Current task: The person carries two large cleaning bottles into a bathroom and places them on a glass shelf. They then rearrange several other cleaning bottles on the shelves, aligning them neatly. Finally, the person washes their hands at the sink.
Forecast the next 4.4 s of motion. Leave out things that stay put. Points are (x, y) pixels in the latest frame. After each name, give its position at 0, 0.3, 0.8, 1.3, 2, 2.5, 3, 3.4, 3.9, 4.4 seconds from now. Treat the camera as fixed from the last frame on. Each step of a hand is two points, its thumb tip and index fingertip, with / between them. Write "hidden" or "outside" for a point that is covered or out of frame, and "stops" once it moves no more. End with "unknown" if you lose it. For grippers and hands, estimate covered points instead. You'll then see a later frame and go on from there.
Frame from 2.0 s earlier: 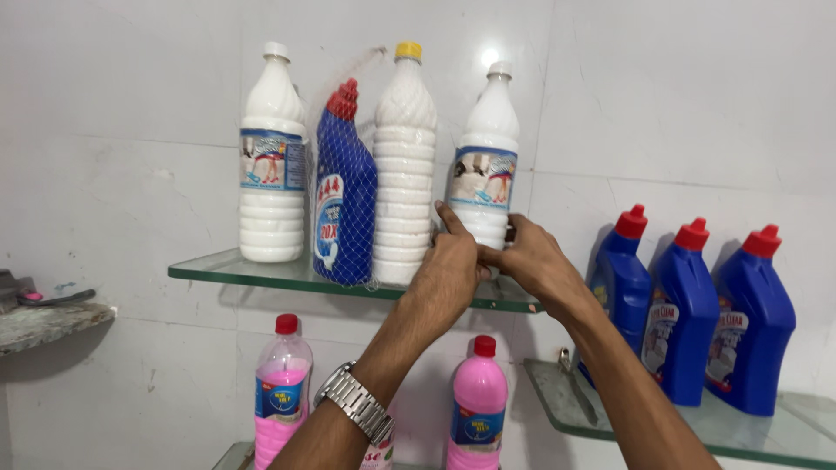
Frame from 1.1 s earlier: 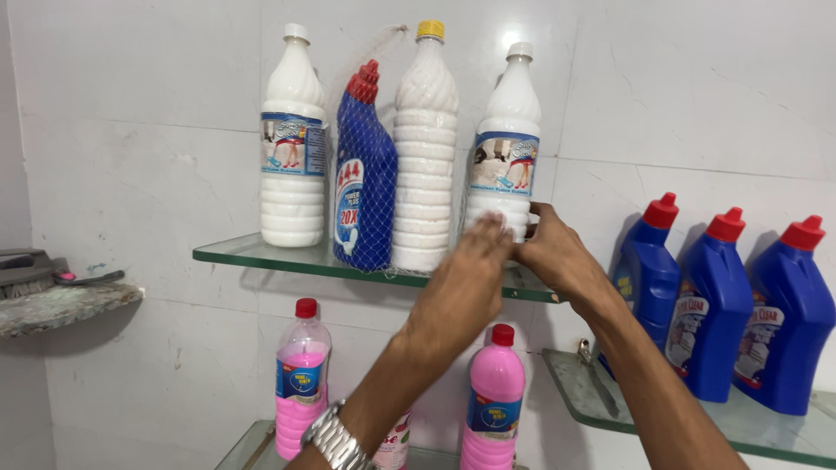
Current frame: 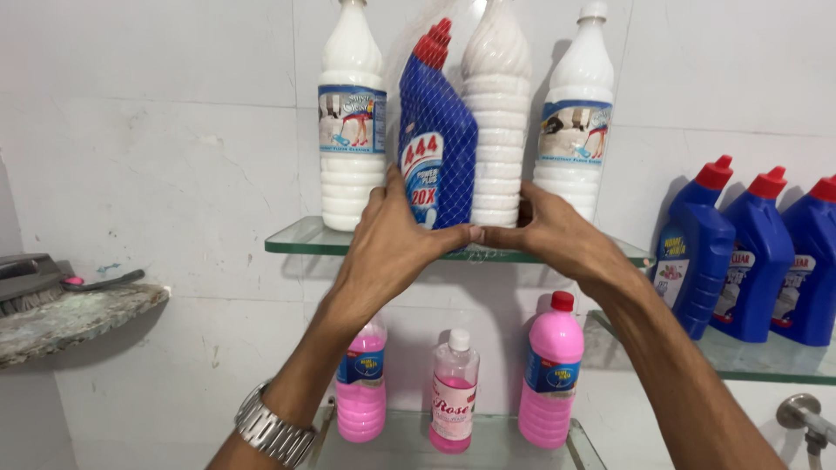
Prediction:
left hand: (477, 239)/(386, 168) (478, 239)/(378, 169) (421, 210)/(342, 158) (377, 220)/(328, 195) (376, 225)/(344, 210) (374, 227)/(317, 174) (460, 233)/(391, 194) (468, 243)/(409, 198) (471, 249)/(408, 202) (467, 244)/(377, 185)
right hand: (474, 238)/(496, 205) (469, 239)/(490, 209) (527, 203)/(575, 153) (540, 237)/(588, 207) (536, 237)/(573, 200) (562, 209)/(635, 145) (482, 243)/(498, 204) (489, 245)/(501, 213) (493, 246)/(503, 215) (489, 238)/(514, 206)

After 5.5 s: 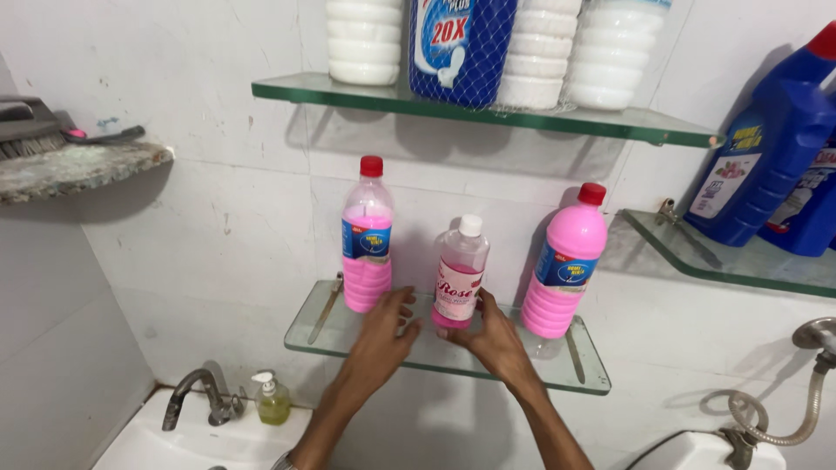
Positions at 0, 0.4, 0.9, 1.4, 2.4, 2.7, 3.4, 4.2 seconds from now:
clear Rose bottle with white cap: (458, 277) (464, 300) stops
left hand: (414, 316)/(407, 282) (438, 345)/(439, 315) (445, 349)/(436, 318) (441, 350)/(434, 318) (321, 301)/(330, 270) (318, 299)/(321, 268) (322, 306)/(317, 270) (482, 349)/(449, 297)
right hand: (440, 332)/(477, 288) (450, 364)/(468, 315) (454, 363)/(475, 321) (454, 361)/(474, 319) (336, 302)/(372, 274) (337, 302)/(374, 272) (348, 305)/(383, 272) (559, 326)/(603, 303)

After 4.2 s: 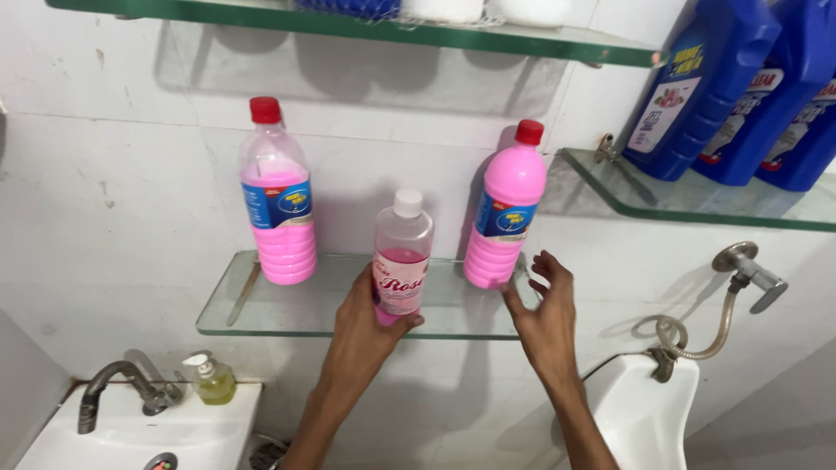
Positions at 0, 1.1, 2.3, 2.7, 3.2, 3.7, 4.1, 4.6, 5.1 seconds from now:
left hand: (422, 316)/(384, 262) (427, 323)/(387, 262) (316, 273)/(280, 242) (316, 278)/(281, 245) (316, 278)/(283, 250) (301, 281)/(239, 234) (384, 319)/(371, 286) (378, 342)/(355, 317) (665, 320)/(670, 305)
right hand: (503, 281)/(547, 253) (477, 288)/(505, 252) (381, 334)/(417, 289) (407, 318)/(440, 269) (460, 280)/(500, 250) (477, 274)/(532, 244) (389, 332)/(423, 284) (438, 336)/(468, 287) (711, 332)/(698, 306)

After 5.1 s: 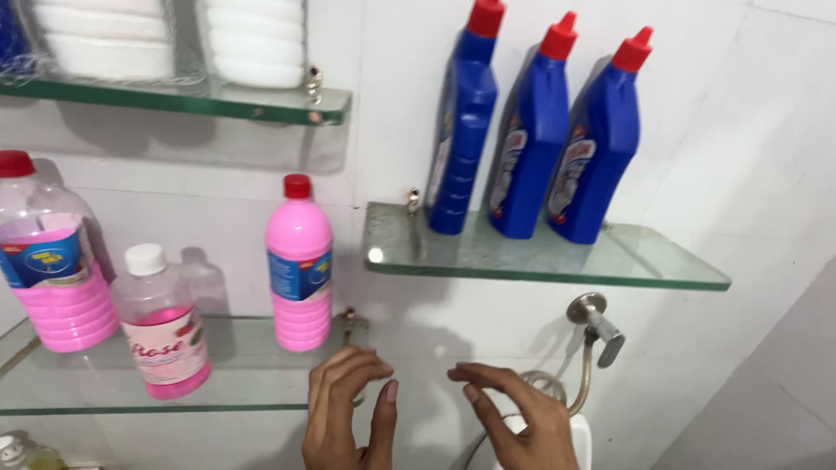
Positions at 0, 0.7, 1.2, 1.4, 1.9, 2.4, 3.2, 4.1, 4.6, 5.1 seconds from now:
ribbed blue Home Ninja cleaner bottle: (462, 128) (461, 127) (476, 124) (479, 129) (501, 116) (491, 121) (536, 127) (539, 135) stops
blue Super Clear toilet cleaner bottle: (529, 137) (535, 138) (571, 155) (556, 158) (454, 139) (459, 140) (461, 136) (467, 120) (472, 122) (475, 130)
blue Super Clear toilet cleaner bottle: (596, 146) (596, 146) (596, 146) (596, 146) (596, 146) (596, 146) (596, 146) (595, 145) (657, 161) (653, 161)
left hand: (390, 385)/(383, 369) (466, 205)/(424, 166) (488, 217)/(431, 146) (446, 203)/(437, 143) (456, 208)/(381, 150) (477, 244)/(395, 147) (477, 225)/(414, 155) (494, 205)/(410, 158) (474, 216)/(420, 173) (474, 222)/(433, 208)
right hand: (471, 393)/(463, 365) (492, 207)/(548, 175) (536, 240)/(570, 206) (531, 250)/(558, 206) (429, 270)/(456, 197) (468, 217)/(493, 194) (490, 230)/(543, 223) (555, 227)/(590, 218) (609, 252)/(652, 252) (621, 261)/(648, 238)

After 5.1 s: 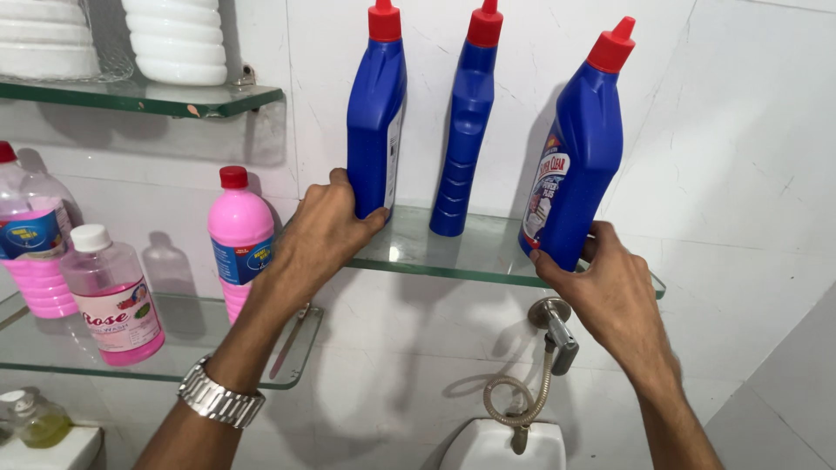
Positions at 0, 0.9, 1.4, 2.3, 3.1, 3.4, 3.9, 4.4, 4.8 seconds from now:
blue Super Clear toilet cleaner bottle: (376, 121) (359, 129) (357, 130) (352, 130) (356, 131) (353, 131) (351, 135) stops
left hand: (381, 215)/(346, 200) (354, 232)/(328, 205) (356, 233)/(331, 201) (354, 234)/(310, 176) (354, 237)/(312, 179) (353, 237)/(313, 179) (357, 230)/(322, 194) stops
right hand: (540, 263)/(585, 241) (554, 260)/(591, 234) (560, 264)/(597, 240) (419, 210)/(465, 198) (434, 237)/(471, 225) (429, 245)/(470, 225) (554, 261)/(612, 228) (565, 258)/(605, 237) (566, 258)/(604, 238)

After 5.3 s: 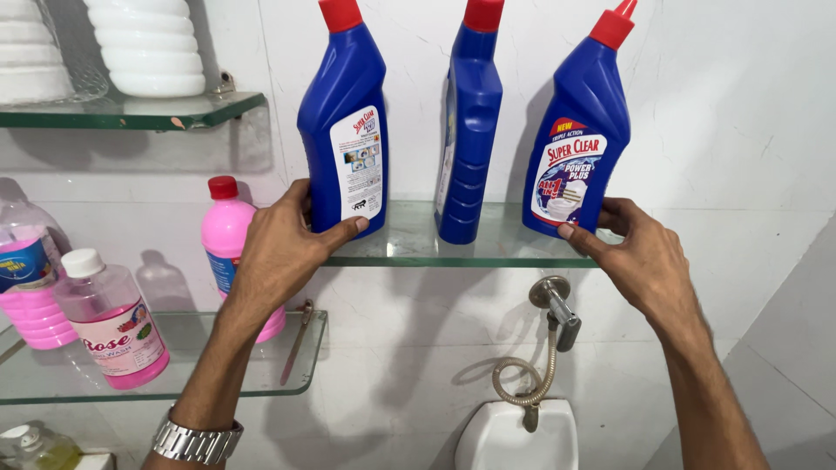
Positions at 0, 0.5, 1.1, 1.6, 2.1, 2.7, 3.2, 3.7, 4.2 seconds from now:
left hand: (363, 226)/(319, 190) (362, 228)/(323, 200) (361, 228)/(322, 207) (357, 206)/(268, 145) (416, 250)/(413, 199) (420, 267)/(426, 218) (354, 236)/(278, 188) (350, 236)/(277, 197) (410, 365)/(371, 328)
right hand: (565, 236)/(600, 213) (559, 234)/(599, 216) (561, 236)/(601, 217) (568, 237)/(651, 188) (435, 234)/(469, 217) (443, 240)/(476, 222) (559, 231)/(632, 194) (567, 233)/(620, 209) (574, 331)/(581, 331)

